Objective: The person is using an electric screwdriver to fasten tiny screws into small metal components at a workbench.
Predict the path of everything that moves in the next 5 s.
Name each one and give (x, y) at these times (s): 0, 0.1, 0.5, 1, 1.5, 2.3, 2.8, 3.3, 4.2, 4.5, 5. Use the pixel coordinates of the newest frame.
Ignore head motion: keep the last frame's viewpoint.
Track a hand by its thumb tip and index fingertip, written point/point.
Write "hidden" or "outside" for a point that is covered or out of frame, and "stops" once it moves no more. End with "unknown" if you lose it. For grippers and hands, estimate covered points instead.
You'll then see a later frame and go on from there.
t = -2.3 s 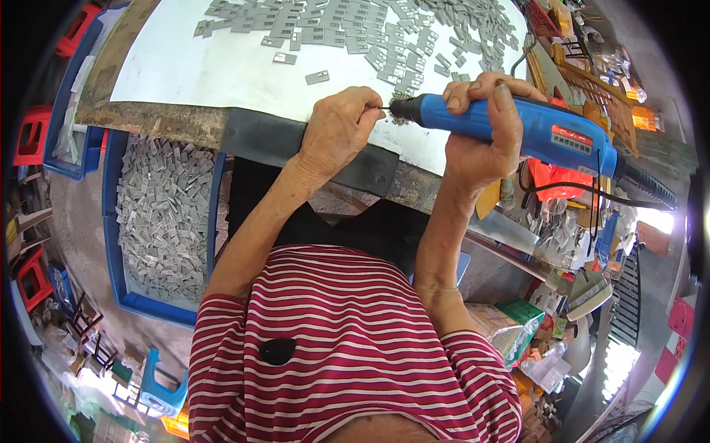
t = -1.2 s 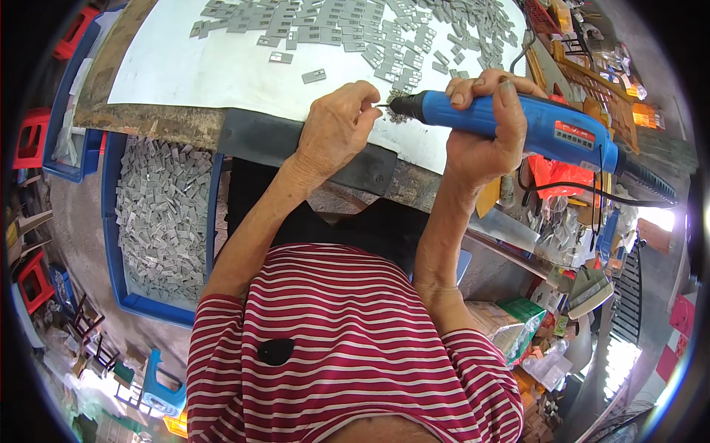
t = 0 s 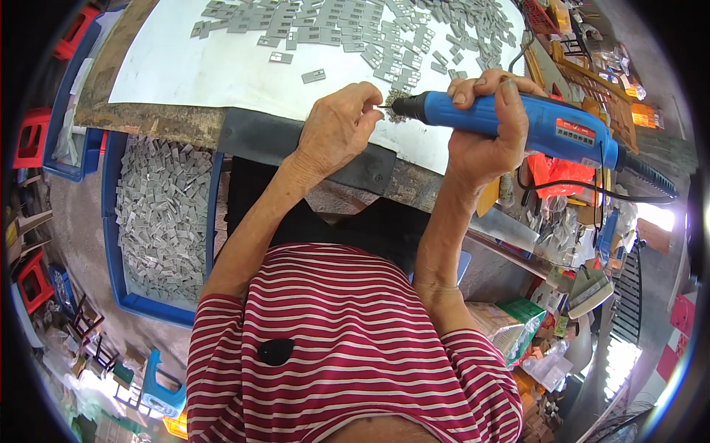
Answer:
blue electric screwdriver: (520, 122) (519, 121) (518, 120) (517, 119) (515, 118) (514, 114) (501, 64) (453, 18) (417, 4) (413, 2) outside
small gray metal plate: (314, 76) (314, 76) (314, 76) (314, 76) (314, 76) (314, 76) (316, 76) (332, 83) stops
left hand: (377, 114)/(373, 103) (376, 115)/(373, 103) (376, 111)/(372, 105) (372, 110)/(370, 106) (371, 109)/(371, 101) (370, 111)/(370, 99) (313, 84)/(310, 68) (328, 86)/(327, 75) stops

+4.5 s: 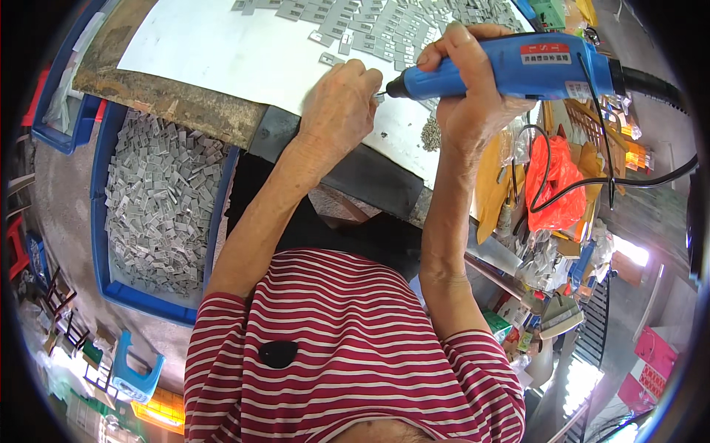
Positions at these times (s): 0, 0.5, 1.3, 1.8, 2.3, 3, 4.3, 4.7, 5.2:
blue electric screwdriver: (507, 66) (500, 61) (486, 43) (491, 56) (486, 49) (509, 140) (550, 184) (544, 178) (544, 179)
right hand: (454, 35)/(472, 31) (441, 33)/(459, 27) (403, 38)/(424, 23) (410, 44)/(417, 37) (401, 42)/(409, 35) (440, 109)/(479, 81) (533, 161)/(549, 138) (527, 146)/(542, 132) (528, 147)/(541, 134)

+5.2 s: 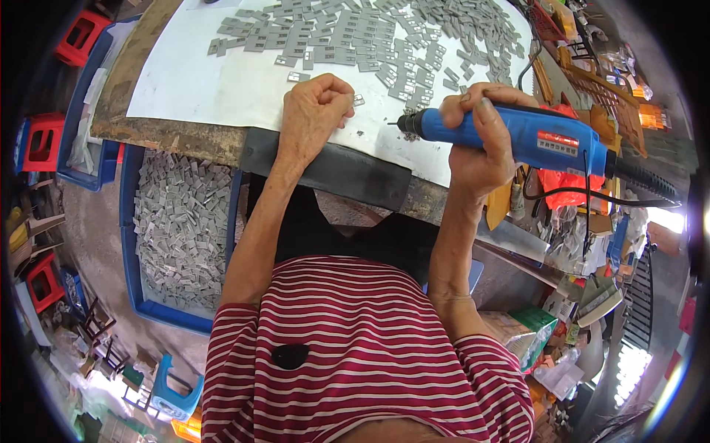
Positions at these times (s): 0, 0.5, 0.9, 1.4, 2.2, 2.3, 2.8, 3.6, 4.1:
blue electric screwdriver: (515, 134) (510, 130) (500, 122) (518, 143) (519, 149) (520, 148) (520, 149) (514, 144) (514, 145)
small gray metal plate: (357, 100) (260, 134) hidden hidden hidden hidden hidden hidden hidden
left hand: (348, 101)/(352, 101) (251, 139)/(253, 121) (172, 226)/(171, 217) (368, 142)/(358, 123) (378, 134)/(371, 126) (379, 135)/(371, 122) (382, 133)/(373, 126) stops
right hand: (483, 103)/(499, 87) (472, 99)/(490, 85) (461, 94)/(474, 80) (492, 107)/(504, 91) (498, 121)/(504, 92) (504, 124)/(511, 96) (504, 122)/(509, 97) (490, 112)/(504, 93) (497, 122)/(501, 94)

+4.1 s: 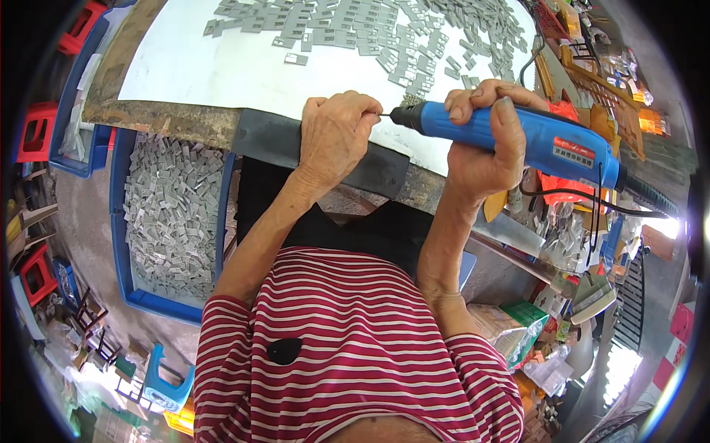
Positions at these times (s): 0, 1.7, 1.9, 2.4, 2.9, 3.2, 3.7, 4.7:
blue electric screwdriver: (521, 135) (521, 127) (520, 127) (520, 127) (523, 132) (527, 131) (518, 134) (521, 119)
small gray metal plate: (295, 60) (295, 60) (295, 60) (295, 60) (295, 60) (295, 60) (303, 61) (323, 78)
left hand: (377, 117)/(375, 112) (378, 120)/(380, 113) (379, 120)/(380, 111) (380, 121)/(377, 111) (379, 126)/(378, 108) (303, 72)/(303, 58) (309, 72)/(304, 54) (323, 84)/(323, 72)
right hand: (505, 110)/(509, 82) (503, 105)/(505, 76) (503, 103)/(504, 76) (503, 103)/(504, 75) (506, 108)/(513, 85) (509, 111)/(513, 86) (499, 111)/(505, 88) (497, 88)/(504, 69)

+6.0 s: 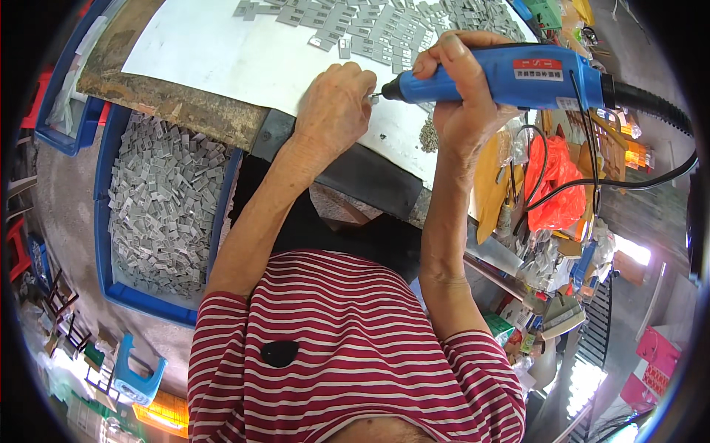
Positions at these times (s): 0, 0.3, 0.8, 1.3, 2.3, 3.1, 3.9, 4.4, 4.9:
blue electric screwdriver: (505, 78) (498, 74) (488, 64) (479, 56) (561, 157) (531, 192) (544, 195) stops
small gray metal plate: (373, 100) (373, 100) (372, 100) (372, 100) (367, 101) (258, 124) hidden hidden hidden
left hand: (363, 102)/(367, 94) (362, 101)/(366, 93) (359, 99)/(368, 83) (361, 98)/(364, 93) (363, 100)/(362, 92) (249, 129)/(244, 120) (378, 154)/(378, 137) (406, 141)/(402, 130) (405, 142)/(401, 134)
right hand: (446, 42)/(457, 40) (436, 44)/(446, 37) (419, 47)/(427, 36) (402, 47)/(412, 42) (505, 127)/(531, 98) (502, 164)/(520, 148) (533, 171)/(544, 149) (541, 180)/(550, 153) (538, 177)/(547, 151)

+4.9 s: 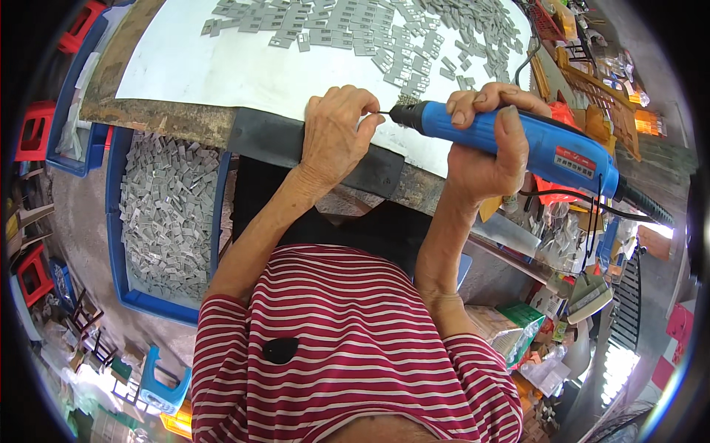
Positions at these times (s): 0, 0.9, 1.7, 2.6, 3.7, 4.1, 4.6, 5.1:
blue electric screwdriver: (521, 140) (525, 134) (531, 132) (531, 130) (533, 131) (527, 133) (518, 129) (513, 129)
bunch of gray metal plates: (241, 16) (241, 16) (241, 16) (241, 16) (241, 16) (241, 16) (247, 15) (283, 31)
left hand: (379, 120)/(373, 113) (378, 122)/(376, 114) (379, 120)/(377, 108) (378, 118)/(376, 111) (333, 74)/(335, 63) (302, 24)/(305, 3) (263, 17)/outside (289, 42)/(284, 13)
right hand: (510, 120)/(515, 90) (516, 113)/(514, 85) (529, 110)/(521, 86) (533, 110)/(523, 84) (521, 107)/(523, 85) (513, 109)/(515, 89) (500, 110)/(506, 85) (492, 104)/(497, 83)

